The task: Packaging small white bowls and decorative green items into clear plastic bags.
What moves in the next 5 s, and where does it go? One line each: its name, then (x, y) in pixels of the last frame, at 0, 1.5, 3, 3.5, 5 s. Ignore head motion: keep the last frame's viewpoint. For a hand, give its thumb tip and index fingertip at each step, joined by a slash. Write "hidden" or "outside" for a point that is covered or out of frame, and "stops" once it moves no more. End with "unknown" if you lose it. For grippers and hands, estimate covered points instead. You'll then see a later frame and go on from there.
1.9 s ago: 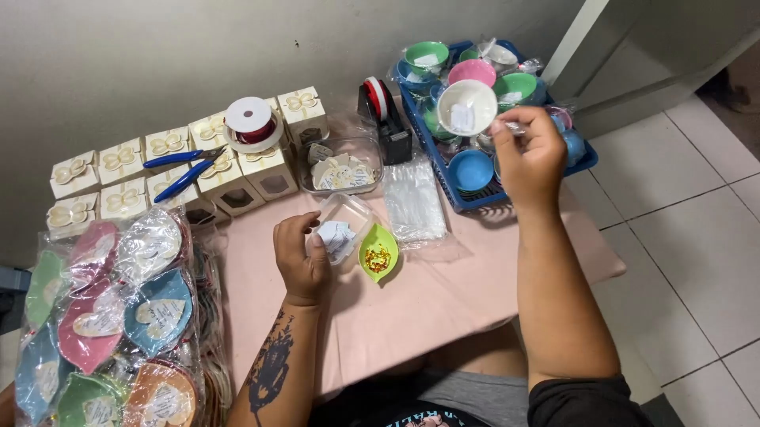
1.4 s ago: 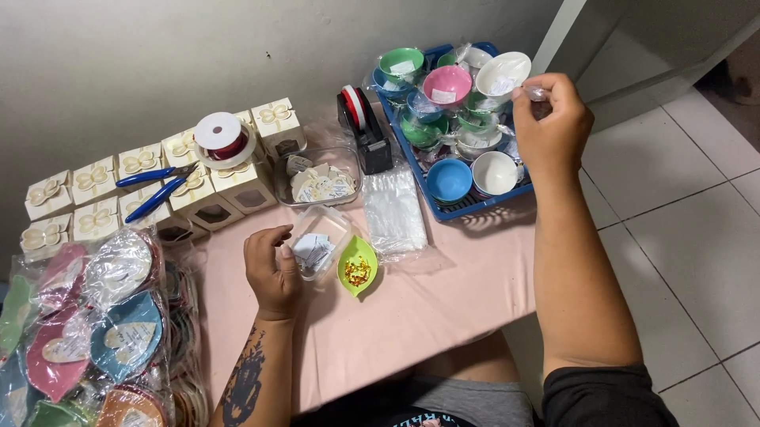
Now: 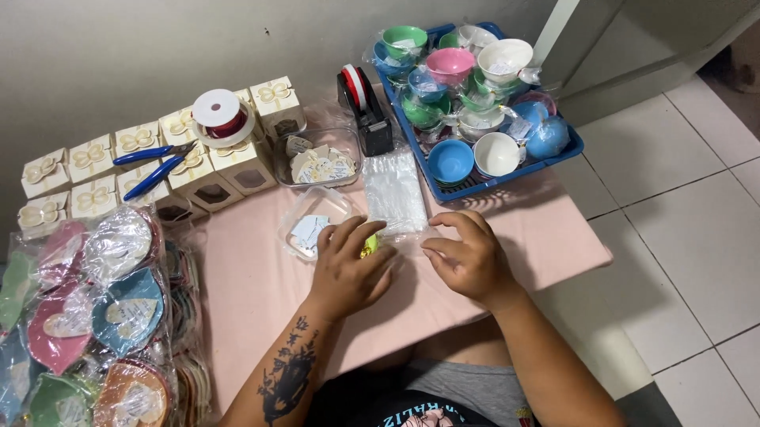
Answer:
clear plastic bag: hidden (391, 193) (315, 210) (292, 219) (300, 199)
left hand: (394, 260)/(393, 251) (381, 252)/(390, 223) (314, 226)/(318, 216) (311, 220)/(318, 221) (250, 241)/(265, 187)
right hand: (429, 248)/(425, 245) (409, 228)/(412, 230) (346, 185)/(350, 168) (345, 198)/(350, 181) (322, 236)/(298, 214)

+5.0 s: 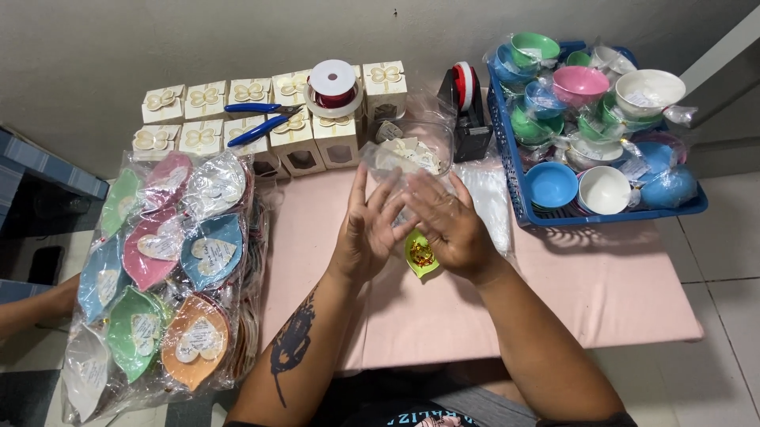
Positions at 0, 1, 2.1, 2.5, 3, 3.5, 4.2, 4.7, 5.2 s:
small white bowl: (604, 191) (604, 191) (583, 171) (424, 218) (369, 197) (415, 188) (393, 203) (392, 205) (349, 191)
clear plastic bag: (404, 184) (384, 207) (385, 204) (367, 205) (352, 194) (394, 190) (399, 199) (401, 202) (368, 183)
left hand: (349, 213)/(365, 163) (376, 200)/(379, 176) (365, 196)/(384, 174) (348, 189)/(375, 172) (361, 193)/(358, 169) (357, 203)/(375, 161) (390, 199)/(381, 173) (390, 197)/(386, 182) (336, 187)/(334, 180)
right hand: (416, 227)/(400, 198) (477, 220)/(470, 206) (601, 191)/(575, 190) (440, 239)/(430, 240) (394, 209)/(390, 207) (439, 179)/(442, 180) (430, 184)/(444, 192) (429, 188)/(434, 188) (418, 193)/(418, 183)

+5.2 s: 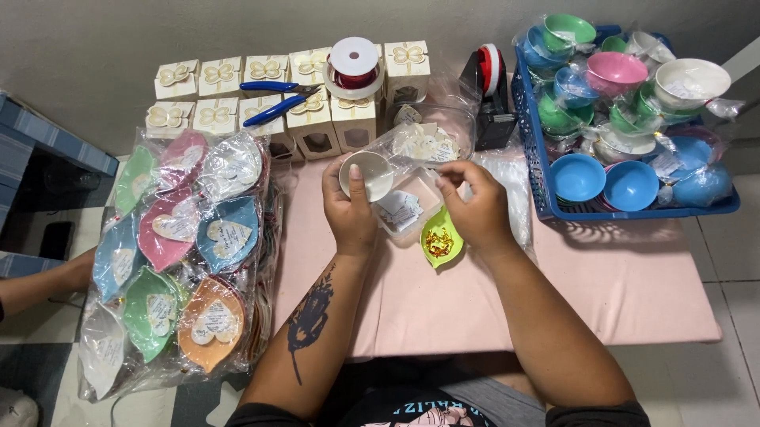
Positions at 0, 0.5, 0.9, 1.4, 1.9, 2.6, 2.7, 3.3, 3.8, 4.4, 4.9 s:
small white bowl: (366, 177) (371, 179) (370, 179) (373, 178) (386, 185) (386, 183) (388, 184) (401, 190) (394, 194) (379, 190) (399, 201)
clear plastic bag: (386, 170) (378, 180) (378, 180) (388, 177) (401, 179) (397, 181) (399, 181) (413, 185) (409, 187) (388, 175) (401, 190)
small white paper label: hidden hidden hidden (413, 195) (429, 172) (389, 186) (390, 184) (407, 187) hidden hidden hidden
left hand: (354, 173)/(351, 165) (359, 173)/(355, 165) (360, 174)/(356, 165) (360, 173)/(362, 165) (383, 175)/(378, 165) (375, 168)/(382, 164) (379, 173)/(381, 165) (429, 203)/(403, 156) (418, 202)/(399, 169) (356, 181)/(391, 164) (381, 191)/(398, 171)
right hand: (437, 181)/(438, 171) (410, 213)/(408, 198) (408, 207)/(403, 202) (428, 193)/(427, 186) (448, 169)/(450, 161) (421, 191)/(423, 178) (424, 191)/(427, 174) (433, 170)/(434, 177) (445, 174)/(441, 174) (441, 206)/(445, 171) (405, 216)/(399, 181)

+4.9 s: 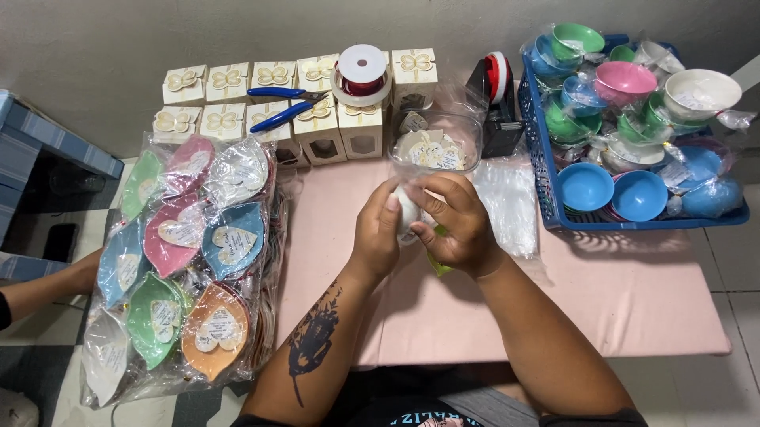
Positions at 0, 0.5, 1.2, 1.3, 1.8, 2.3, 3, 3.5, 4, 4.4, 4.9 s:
small white bowl: (405, 210) (410, 208) (400, 213) (398, 213) (411, 212) (409, 226) (404, 220) (409, 230) (408, 228) (410, 216) (413, 217)
clear plastic bag: (407, 199) (420, 199) (414, 202) (407, 202) (417, 204) (421, 221) (412, 209) (421, 223) (415, 229) (416, 216) (417, 216)
left hand: (386, 199)/(403, 179) (435, 222)/(416, 178) (418, 217)/(424, 188) (414, 213)/(423, 179) (419, 221)/(418, 191) (428, 238)/(429, 210) (423, 217)/(424, 202) (422, 233)/(425, 221) (423, 236)/(427, 221) (423, 217)/(422, 194) (435, 225)/(427, 198)
right hand: (411, 226)/(405, 190) (428, 200)/(420, 194) (456, 187)/(459, 170) (438, 200)/(442, 175) (442, 188)/(434, 186) (429, 218)/(421, 203) (444, 199)/(445, 177) (428, 228)/(420, 184) (431, 224)/(427, 229) (437, 208)/(435, 208) (449, 205)/(441, 202)

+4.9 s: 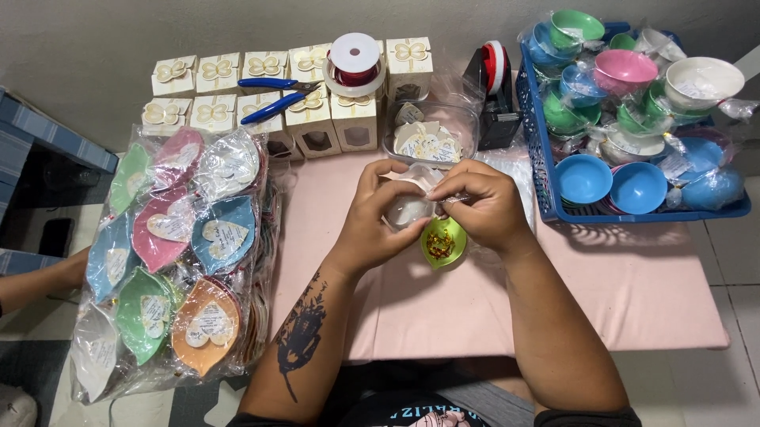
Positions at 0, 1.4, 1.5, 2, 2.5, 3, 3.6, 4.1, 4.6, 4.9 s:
small white bowl: (406, 210) (403, 210) (402, 208) (396, 202) (394, 199) (403, 208) stops
left hand: (429, 217)/(421, 190) (426, 216)/(422, 197) (424, 211)/(422, 201) (411, 199)/(410, 205) (412, 206)/(410, 208) (422, 209)/(421, 199) (411, 210)/(409, 201) (395, 192)/(407, 184) (424, 222)/(424, 190) (419, 219)/(423, 195)
right hand: (444, 198)/(435, 194) (431, 206)/(427, 206) (429, 204)/(425, 204) (423, 219)/(426, 200) (424, 201)/(423, 185) (431, 195)/(424, 193) (425, 210)/(418, 200) (434, 200)/(426, 205) (432, 206)/(426, 214) (430, 210)/(425, 212)

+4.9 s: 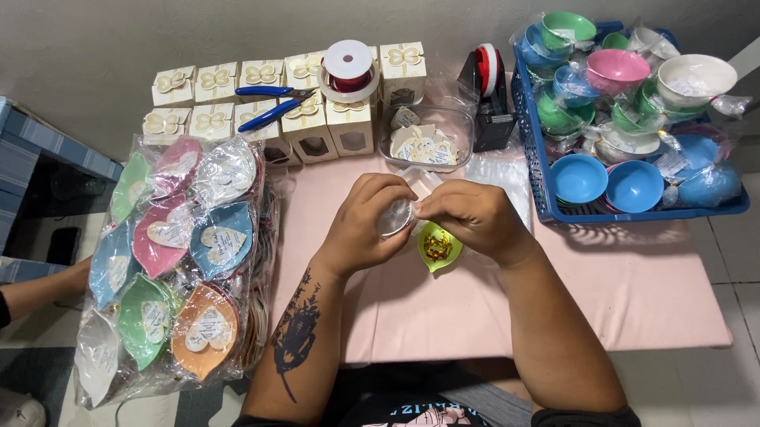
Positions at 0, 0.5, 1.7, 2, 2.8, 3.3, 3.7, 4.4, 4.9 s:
small white bowl: (395, 216) (396, 214) (400, 211) (398, 213) (400, 212) (398, 205) (400, 212) (403, 230) (401, 246)
clear plastic bag: (400, 215) (402, 210) (405, 207) (404, 210) (406, 206) (404, 202) (404, 207) (407, 228) (403, 243)
left hand: (412, 222)/(414, 197) (410, 213)/(411, 194) (405, 207)/(408, 190) (395, 204)/(414, 189) (406, 204)/(408, 190) (415, 214)/(412, 180) (421, 227)/(403, 195) (420, 222)/(420, 214) (415, 217)/(416, 222)
right hand: (421, 212)/(416, 215) (422, 201)/(418, 187) (422, 194)/(414, 194) (419, 201)/(414, 204) (423, 191)/(417, 190) (422, 199)/(416, 198) (415, 199)/(411, 195) (418, 205)/(416, 202) (461, 174)/(457, 156)

